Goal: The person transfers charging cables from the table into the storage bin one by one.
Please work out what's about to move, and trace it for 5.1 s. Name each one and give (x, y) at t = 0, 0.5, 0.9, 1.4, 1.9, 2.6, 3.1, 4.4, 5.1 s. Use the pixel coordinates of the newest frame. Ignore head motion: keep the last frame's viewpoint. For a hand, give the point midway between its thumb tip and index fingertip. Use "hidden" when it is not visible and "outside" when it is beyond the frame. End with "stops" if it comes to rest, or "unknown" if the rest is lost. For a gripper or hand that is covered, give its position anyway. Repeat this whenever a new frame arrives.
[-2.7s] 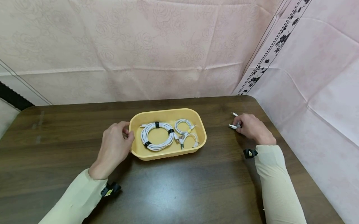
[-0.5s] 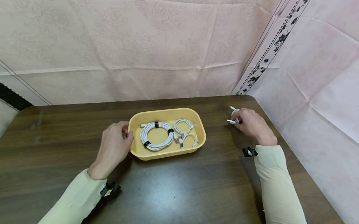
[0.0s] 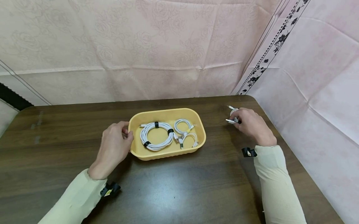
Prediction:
small coiled white charging cable with black straps: (237, 117) (237, 115) (236, 115) (235, 114) (235, 113) (232, 112) (229, 112) (222, 110) (220, 109)
right hand: (232, 123) (232, 121) (231, 121) (231, 120) (230, 119) (227, 119) (225, 119) (218, 117) (216, 116)

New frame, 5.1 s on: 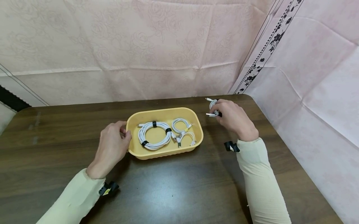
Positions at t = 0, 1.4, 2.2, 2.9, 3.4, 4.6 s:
small coiled white charging cable with black straps: (217, 108) (210, 108) (208, 108) (203, 108) (201, 108) (194, 109)
right hand: (213, 115) (207, 116) (204, 116) (199, 117) (196, 117) (190, 119)

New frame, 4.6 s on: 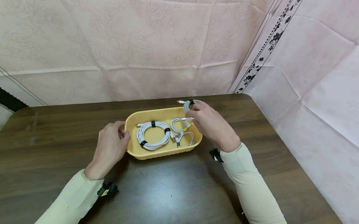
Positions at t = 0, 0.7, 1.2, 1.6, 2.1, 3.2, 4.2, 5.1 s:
small coiled white charging cable with black straps: (193, 109) (188, 111) (185, 113) (183, 113) (180, 115) (174, 117) (169, 118) (163, 118)
right hand: (189, 118) (185, 121) (183, 123) (180, 124) (176, 125) (173, 128) (168, 129) (164, 128)

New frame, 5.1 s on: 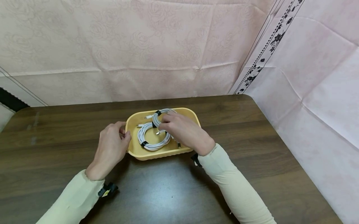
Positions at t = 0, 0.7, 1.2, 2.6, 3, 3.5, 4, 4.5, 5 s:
small coiled white charging cable with black straps: (164, 119) (163, 121) (161, 123) (156, 129) (154, 131) (153, 134) stops
right hand: (165, 129) (162, 131) (162, 134) (154, 138) (154, 139) (156, 140) (157, 141) (156, 140) (154, 143)

